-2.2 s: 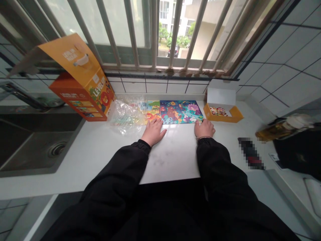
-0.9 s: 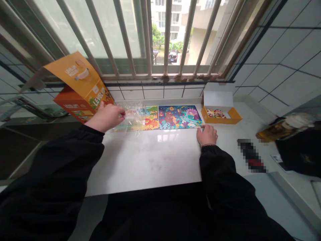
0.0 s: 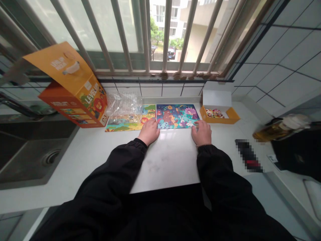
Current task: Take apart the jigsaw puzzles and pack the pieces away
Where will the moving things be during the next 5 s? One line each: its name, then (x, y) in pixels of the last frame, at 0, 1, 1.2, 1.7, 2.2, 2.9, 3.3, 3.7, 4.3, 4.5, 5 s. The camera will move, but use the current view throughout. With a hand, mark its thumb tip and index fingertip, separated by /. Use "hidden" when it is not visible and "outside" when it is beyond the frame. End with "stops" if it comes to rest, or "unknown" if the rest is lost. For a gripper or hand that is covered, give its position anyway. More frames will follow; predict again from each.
blue forest animal jigsaw puzzle: (178, 116) (181, 125) (182, 135) (184, 147) (183, 147) (162, 159) (156, 161) stops
left hand: (159, 129)/(160, 122) (154, 127)/(155, 123) (154, 127)/(155, 123) (162, 160)/(164, 147) (160, 159)/(161, 147) (137, 176)/(139, 164) (134, 196)/(132, 169) (132, 194)/(136, 178) (127, 196)/(133, 185) (126, 197)/(132, 187) (125, 192)/(132, 183)
right hand: (194, 127)/(195, 123) (177, 148)/(177, 134) (177, 163)/(176, 145) (181, 181)/(179, 162) (205, 152)/(208, 144) (184, 163)/(187, 152) (178, 175)/(178, 157) (186, 183)/(179, 167) (184, 186)/(179, 174) (187, 186)/(180, 178) (190, 181)/(181, 175)

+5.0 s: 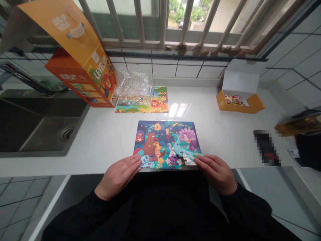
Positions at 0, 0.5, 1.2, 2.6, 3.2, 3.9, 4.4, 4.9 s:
blue forest animal jigsaw puzzle: (168, 145) (168, 140) (169, 135) (168, 134) (170, 140) stops
left hand: (136, 170)/(144, 163) (136, 160)/(142, 154) (138, 145)/(142, 141) (152, 132)/(151, 121) (152, 141)/(149, 128) (139, 139)/(136, 136) (141, 139)/(138, 134) (140, 138)/(137, 128)
right hand: (201, 166)/(193, 160) (201, 159)/(195, 153) (203, 147)/(200, 143) (191, 126)/(192, 119) (191, 131)/(191, 122) (201, 132)/(202, 129) (197, 131)/(197, 127) (189, 132)/(188, 128)

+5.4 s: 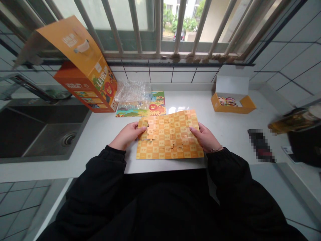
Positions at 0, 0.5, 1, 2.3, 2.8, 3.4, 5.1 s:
blue forest animal jigsaw puzzle: (169, 136) (171, 105) (171, 126) (173, 125) stops
light blue leaf puzzle piece: hidden hidden (143, 125) hidden (132, 127) (135, 127) hidden
left hand: (149, 129)/(146, 129) (148, 110)/(144, 108) (137, 137)/(144, 134) (148, 130)/(148, 128) (127, 126)/(125, 123) (128, 126)/(129, 125) (166, 107)/(163, 106)
right hand: (189, 128)/(187, 125) (202, 109)/(201, 104) (197, 144)/(187, 138) (191, 120)/(191, 116) (204, 114)/(207, 107) (189, 110)/(189, 110) (190, 109)/(192, 107)

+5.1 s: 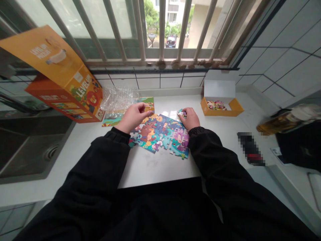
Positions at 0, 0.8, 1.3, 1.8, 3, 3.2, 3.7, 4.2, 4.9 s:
small stack of blue puzzle pieces: (182, 113) (166, 121) (147, 138) (148, 138) (150, 142) (150, 143) stops
navy corner puzzle piece: hidden hidden hidden hidden hidden hidden (149, 114) (150, 113) (150, 145)
left hand: (152, 116)/(150, 115) (153, 146)/(151, 133) (148, 141)/(147, 133) (151, 145)/(147, 132) (154, 147)/(153, 135) (153, 146)/(153, 137) (154, 150)/(153, 142) stops
right hand: (180, 115)/(182, 112) (168, 125)/(169, 116) (150, 143)/(151, 132) (150, 144)/(152, 131) (161, 134)/(157, 130) (158, 126)/(157, 122) (147, 118)/(152, 114) (152, 115)/(155, 115) (156, 143)/(158, 141)

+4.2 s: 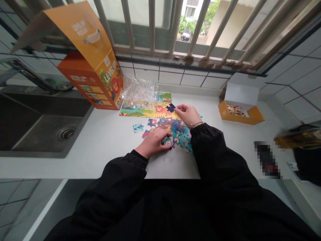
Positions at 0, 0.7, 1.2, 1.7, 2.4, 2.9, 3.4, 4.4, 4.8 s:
blue forest animal jigsaw puzzle: (176, 131) (176, 131) (176, 131) (176, 131) (176, 131) (176, 131) (191, 141) (187, 140) (188, 139)
light blue leaf puzzle piece: (138, 128) (138, 128) (138, 128) (138, 128) (138, 128) (138, 128) (138, 128) (138, 128) (149, 144)
small stack of blue puzzle pieces: (168, 141) (167, 140) (164, 139) (169, 141) (178, 138) (229, 136) stops
navy corner puzzle piece: (171, 108) (168, 139) hidden hidden hidden hidden hidden hidden hidden
left hand: (170, 145)/(171, 138) (170, 144)/(172, 137) (172, 149)/(170, 124) (166, 139)/(159, 125) (155, 133)/(156, 129) (157, 134)/(157, 133) (166, 156)/(167, 150) (148, 152)/(147, 142) (146, 147)/(145, 143)
right hand: (173, 110)/(174, 111) (174, 139)/(175, 137) (167, 141)/(165, 144) (166, 148)/(166, 138) (172, 142)/(182, 142) (225, 136)/(231, 138) (196, 150)/(200, 139) (203, 151)/(203, 146) (171, 168)/(169, 158)

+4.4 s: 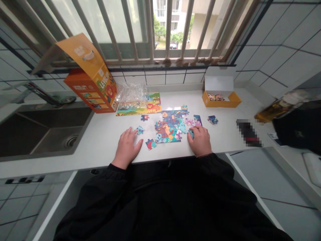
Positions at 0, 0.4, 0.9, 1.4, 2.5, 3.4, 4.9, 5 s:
light blue leaf puzzle piece: (139, 131) (142, 132) (144, 143) (138, 153) hidden hidden hidden hidden
red and teal puzzle piece: (150, 144) (150, 144) (151, 157) (145, 145) (147, 155) (144, 145) stops
navy puzzle piece with red owl: (144, 118) (144, 118) (144, 118) (144, 118) (138, 136) hidden hidden hidden
left hand: (142, 140)/(140, 132) (140, 136)/(139, 134) (139, 149)/(143, 145) (136, 154)/(139, 151) (139, 146)/(142, 138) (144, 151)/(143, 138) (144, 146)/(143, 136) (144, 146)/(143, 136)
right hand: (189, 133)/(189, 130) (161, 149)/(159, 141) (154, 161)/(148, 161) (141, 151)/(143, 148) (149, 158)/(147, 158) (165, 121)/(165, 121) (154, 128)/(155, 124) (157, 129)/(158, 123)

